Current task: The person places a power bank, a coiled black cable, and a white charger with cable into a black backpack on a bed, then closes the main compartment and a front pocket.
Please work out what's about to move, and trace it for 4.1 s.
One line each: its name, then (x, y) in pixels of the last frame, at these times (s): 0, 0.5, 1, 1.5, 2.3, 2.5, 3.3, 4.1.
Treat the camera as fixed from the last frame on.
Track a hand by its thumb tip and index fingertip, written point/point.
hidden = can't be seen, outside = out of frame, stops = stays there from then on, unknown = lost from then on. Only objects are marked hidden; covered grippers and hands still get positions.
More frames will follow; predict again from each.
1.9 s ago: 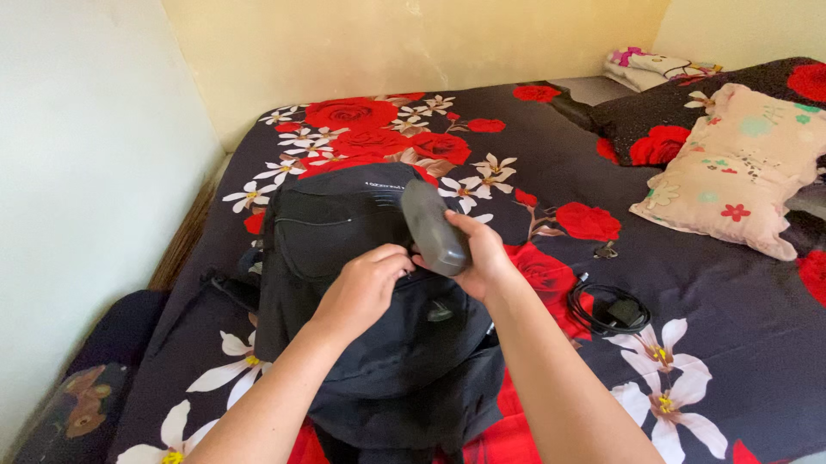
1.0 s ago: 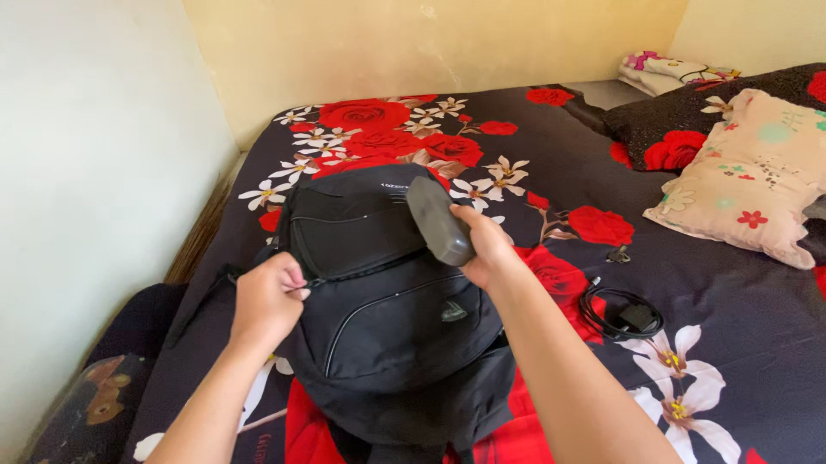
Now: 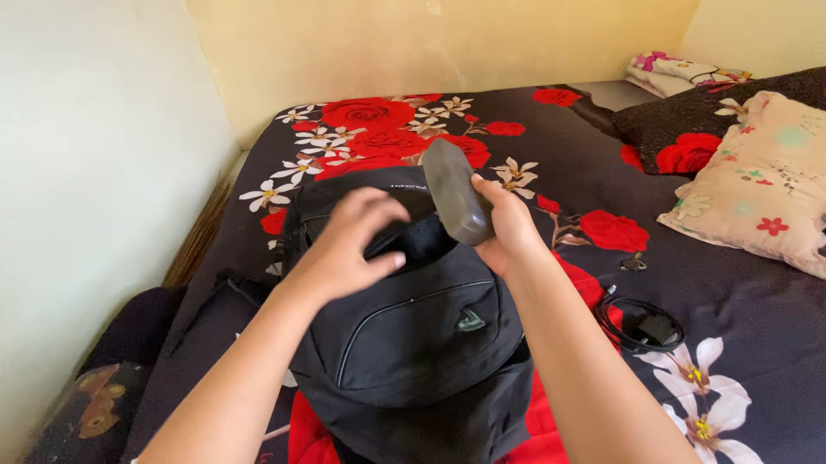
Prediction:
black backpack: (403, 309) (406, 306) (400, 307) (406, 304) (394, 293) stops
gray oblong case (power bank): (456, 192) (478, 209) (425, 192) (412, 201) hidden hidden hidden hidden
small bunch of keys: (632, 263) (632, 263) (632, 263) (632, 263) (632, 263) (632, 263) hidden (649, 333)
left hand: (386, 257)/(390, 226) (347, 173)/(390, 146) (360, 174)/(409, 154) (360, 172)/(405, 151) (482, 213)/(505, 189) (543, 254)/(554, 208) (634, 309)/(630, 279) (579, 353)/(604, 337)
right hand: (478, 176)/(461, 178) (482, 191)/(480, 185) (412, 205)/(442, 185) (420, 221)/(431, 205) (551, 242)/(549, 220) (600, 257)/(597, 226) (628, 290)/(612, 261) (645, 337)/(639, 321)

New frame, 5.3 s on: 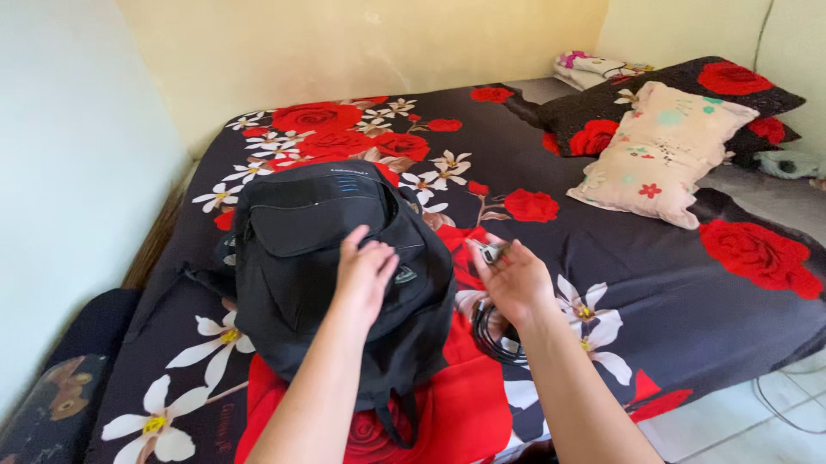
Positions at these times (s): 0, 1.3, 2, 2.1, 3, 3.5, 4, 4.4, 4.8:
left hand: (384, 251)/(368, 228) (247, 145)/(288, 150) (248, 151)/(288, 152) (250, 152)/(289, 151) (447, 231)/(442, 194) (502, 275)/(499, 243) (479, 326)/(489, 298) (478, 336)/(465, 319) (474, 326)/(488, 305)
right hand: (517, 241)/(495, 241) (374, 201)/(367, 201) (377, 180)/(366, 184) (381, 176)/(374, 178) (462, 213)/(464, 188) (535, 252)/(539, 233) (510, 323)/(532, 324) (512, 333)/(517, 330) (506, 323)/(500, 315)

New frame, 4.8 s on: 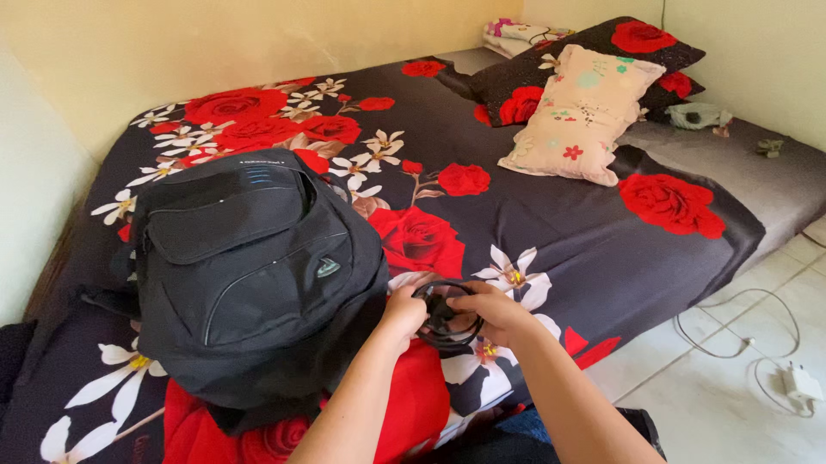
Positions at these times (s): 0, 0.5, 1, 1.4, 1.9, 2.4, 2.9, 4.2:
black backpack: (256, 277) (256, 277) (256, 277) (256, 277) (260, 282) (262, 283) (261, 279) (236, 273)
coiled black cable with adapter: (447, 312) (420, 274) (362, 241) (299, 254) (243, 252) (235, 243) (224, 239) hidden
left hand: (421, 307)/(433, 284) (396, 242)/(410, 245) (311, 212)/(332, 211) (245, 232)/(291, 240) (207, 207)/(267, 229) (180, 181)/(219, 185) (181, 181)/(214, 179) (144, 152)/(162, 152)
right hand: (449, 300)/(444, 293) (444, 245)/(421, 250) (407, 215)/(378, 214) (357, 225)/(327, 231) (299, 220)/(274, 225) (298, 217)/(261, 221) (274, 220)/(249, 224) (248, 165)/(240, 172)

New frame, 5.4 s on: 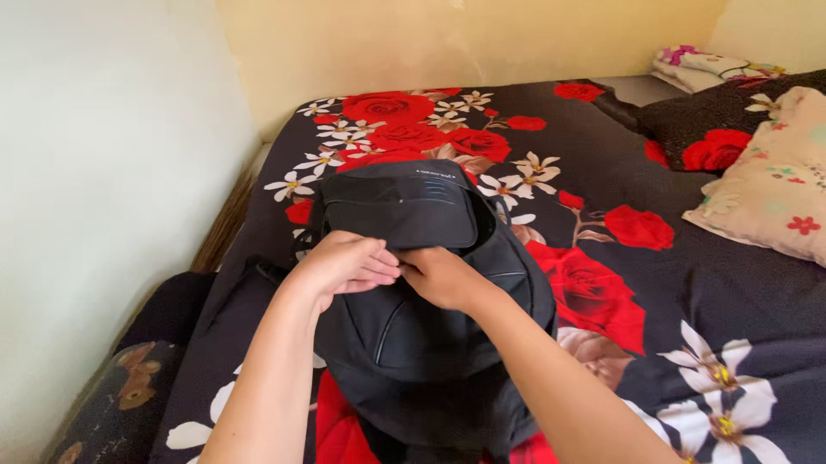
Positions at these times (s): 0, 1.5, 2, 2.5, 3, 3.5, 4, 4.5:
black backpack: (432, 303) (468, 300) (468, 300) (468, 300) hidden hidden hidden hidden
left hand: (377, 239)/(390, 258) (686, 309)/(673, 257) outside outside outside outside outside outside
right hand: (409, 272)/(403, 267) (701, 307)/(719, 256) outside outside outside outside outside outside

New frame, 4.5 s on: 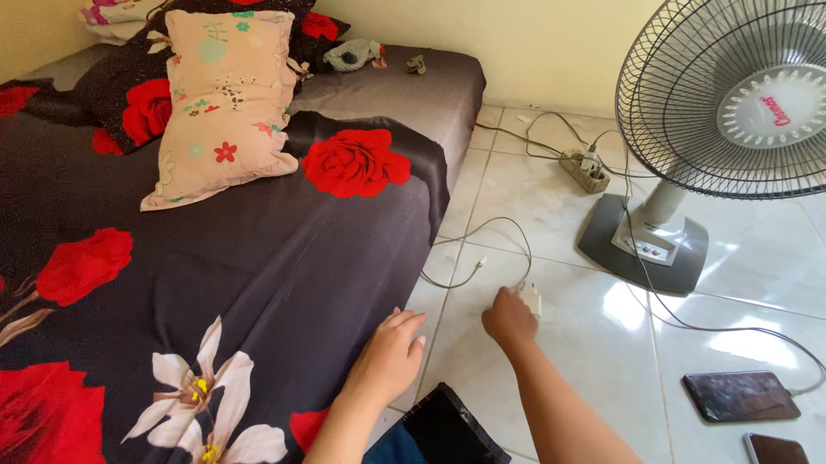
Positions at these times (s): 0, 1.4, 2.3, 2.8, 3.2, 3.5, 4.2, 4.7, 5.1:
white charger with cable: (529, 300) outside hidden hidden hidden hidden hidden hidden hidden
left hand: (420, 337)/(421, 315) (112, 349)/(180, 335) unknown
right hand: (497, 313)/(500, 305) (92, 269)/(86, 249) outside outside unknown

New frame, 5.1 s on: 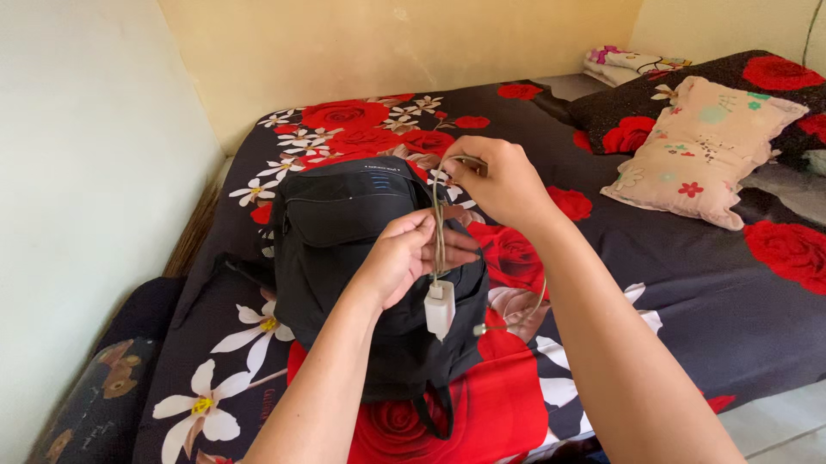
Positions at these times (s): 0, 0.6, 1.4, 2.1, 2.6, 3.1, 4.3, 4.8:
white charger with cable: (439, 308) (435, 283) (407, 282) (447, 305) (405, 266) (418, 298) (421, 329) (429, 328)
left hand: (430, 216)/(460, 213) (422, 191)/(444, 172) (423, 221)/(429, 197) (442, 213)/(473, 192) (402, 188)/(408, 169) (405, 206)/(425, 221) (423, 267)/(421, 242) (437, 272)/(441, 283)
right hand: (446, 166)/(447, 163) (445, 229)/(432, 229) (440, 237)/(437, 235) (454, 210)/(442, 205) (443, 259)/(429, 247) (429, 260)/(426, 250) (432, 255)/(432, 253) (452, 237)/(451, 237)

